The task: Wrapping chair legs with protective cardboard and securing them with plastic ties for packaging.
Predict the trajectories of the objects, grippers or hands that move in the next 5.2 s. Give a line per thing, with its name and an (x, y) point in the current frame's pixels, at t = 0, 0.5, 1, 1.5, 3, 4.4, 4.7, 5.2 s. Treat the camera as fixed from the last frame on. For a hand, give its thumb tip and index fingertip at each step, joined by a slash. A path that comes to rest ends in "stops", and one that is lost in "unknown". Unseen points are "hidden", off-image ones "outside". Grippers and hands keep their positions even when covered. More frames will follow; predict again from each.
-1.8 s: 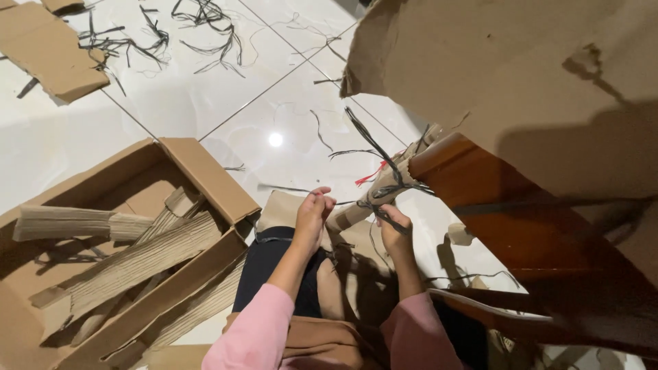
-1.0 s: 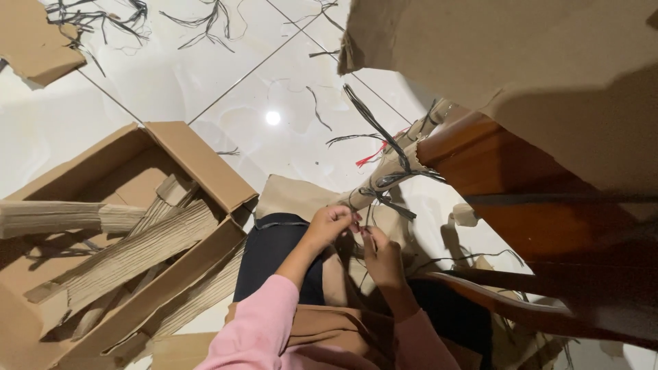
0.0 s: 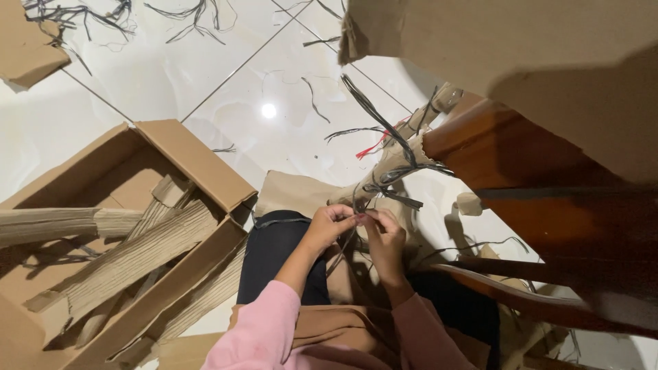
black plastic tie: (361, 212) (358, 213) (359, 209) (358, 210) (365, 203) (371, 197) (369, 200) (366, 202)
left hand: (360, 220)/(358, 219) (360, 222)/(359, 220) (358, 221)/(359, 218) (358, 220)/(358, 217) (342, 194)/(346, 211) (367, 208)/(364, 202) stops
right hand: (361, 213)/(360, 213) (361, 206)/(361, 213) (358, 203)/(360, 212) (362, 201)/(365, 209) (379, 204)/(380, 203) (380, 209)/(385, 205) (360, 233)/(359, 228) (372, 206)/(367, 200)

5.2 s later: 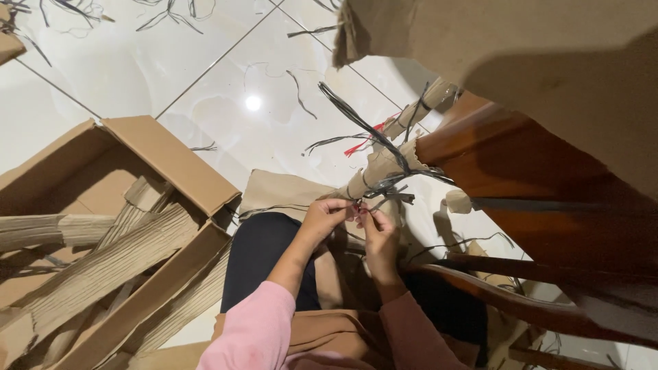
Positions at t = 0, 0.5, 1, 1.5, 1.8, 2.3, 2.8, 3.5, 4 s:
wooden chair partly wrapped in cardboard: (540, 166) (540, 166) (540, 166) (540, 166) (540, 166) (540, 166) (540, 166) (540, 166) (554, 163)
left hand: (355, 210)/(354, 203) (356, 213)/(352, 204) (352, 216)/(349, 207) (350, 210)/(350, 201) (355, 214)/(354, 204) (347, 209)/(347, 202) (343, 200)/(342, 195) (322, 216)/(318, 188) (343, 215)/(348, 190)
right hand: (365, 211)/(360, 205) (363, 211)/(358, 212) (362, 204)/(368, 199) (355, 207)/(361, 203) (361, 209)/(360, 206) (356, 216)/(354, 211) (372, 204)/(372, 202) (354, 240)/(354, 239) (387, 236)/(383, 233)

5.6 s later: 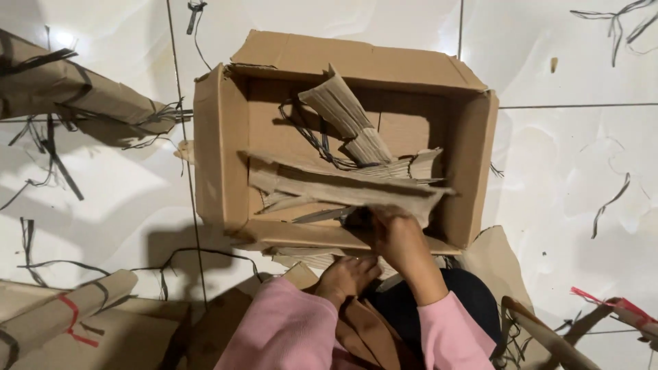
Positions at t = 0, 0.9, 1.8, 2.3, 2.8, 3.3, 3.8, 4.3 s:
black plastic tie: hidden (405, 223) (544, 323) outside outside hidden hidden hidden
wide corrugated cardboard strip: (344, 187) (395, 201) stops
left hand: (373, 272)/(381, 266) (363, 273)/(361, 275) (360, 266)/(365, 263) (354, 248)/(358, 249) (481, 308)/(486, 302) (510, 339)/(509, 323) (516, 336)/(538, 336) (522, 355)/(533, 362)
right hand: (378, 230)/(371, 211) (412, 215)/(409, 207) (541, 323)/(515, 329) outside outside outside outside outside

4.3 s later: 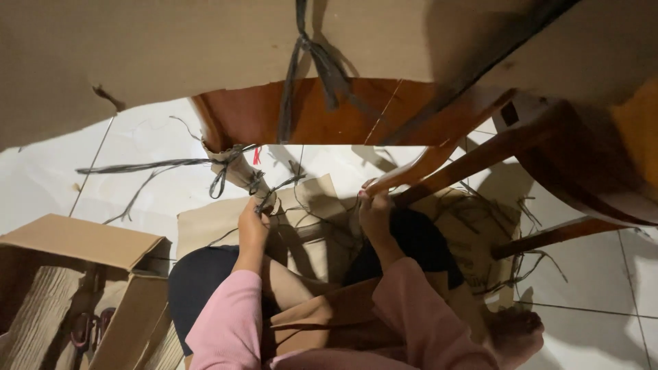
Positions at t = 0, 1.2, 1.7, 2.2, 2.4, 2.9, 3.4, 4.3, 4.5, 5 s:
wooden chair partly wrapped in cardboard: (344, 77) (312, 97) (228, 106) stops
black plastic tie: hidden (282, 214) (255, 214) (277, 216) (278, 216) (281, 219) (280, 218) (290, 214) (287, 219) (280, 214)
left hand: (262, 215)/(266, 207) (265, 204)/(270, 205) (253, 200)/(261, 208) (261, 210)/(271, 217) (267, 213)/(275, 217) (282, 217)/(282, 217) (280, 215)/(283, 215) (292, 217)/(290, 214) (292, 216)/(291, 214) (280, 220)/(281, 214)
right hand: (355, 189)/(366, 187) (286, 194)/(288, 199) (274, 205)/(276, 205) (286, 207)/(283, 209) (285, 209)/(286, 206) (280, 228)/(280, 225) (281, 234)/(280, 230) (284, 219)/(285, 214) (281, 235)/(280, 235) (275, 214)/(279, 210)

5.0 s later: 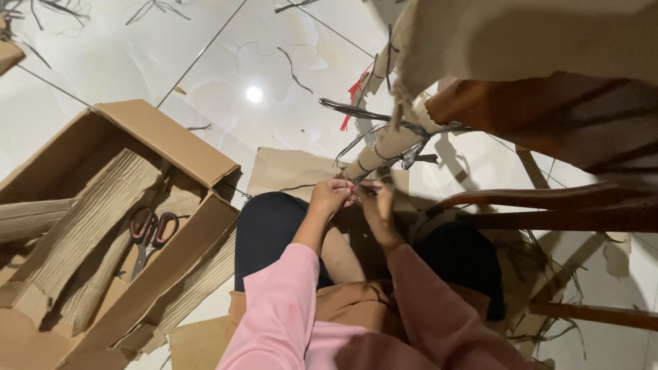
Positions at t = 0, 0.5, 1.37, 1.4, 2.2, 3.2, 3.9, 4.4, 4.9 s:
left hand: (350, 190)/(351, 185) (349, 191)/(346, 181) (347, 187)/(347, 181) (347, 187)/(347, 180) (332, 171)/(331, 156) (355, 182)/(349, 176) (347, 176)/(345, 174) (350, 181)/(346, 172) (352, 182)/(349, 174)
right hand: (355, 183)/(359, 181) (353, 178)/(352, 187) (362, 177)/(355, 188) (364, 176)/(356, 187) (372, 182)/(372, 183) (357, 194)/(355, 199) (356, 183)/(356, 177) (356, 177)/(355, 174) (355, 176)/(359, 173)

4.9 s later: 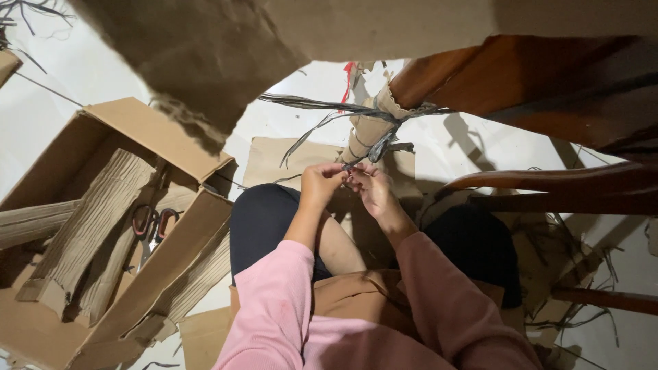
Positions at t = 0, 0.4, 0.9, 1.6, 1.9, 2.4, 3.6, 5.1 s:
wooden chair partly wrapped in cardboard: (524, 47) (524, 47) (524, 47) (524, 47) (524, 47) (524, 47) outside outside
black plastic tie: (347, 169) (347, 168) (354, 176) (356, 182) (373, 188) (373, 188) hidden hidden
left hand: (347, 175)/(344, 167) (342, 172)/(339, 168) (336, 171)/(332, 165) (339, 189)/(337, 180) (347, 197)/(352, 190) (394, 198)/(390, 163) (335, 100)/(327, 18) (456, 172)/(440, 124)
right hand: (351, 169)/(355, 166) (353, 172)/(355, 166) (381, 185)/(388, 173) (379, 251)/(379, 247) (368, 205)/(369, 212) (544, 188)/(559, 197) (483, 152)/(493, 154) (539, 83)/(550, 82)

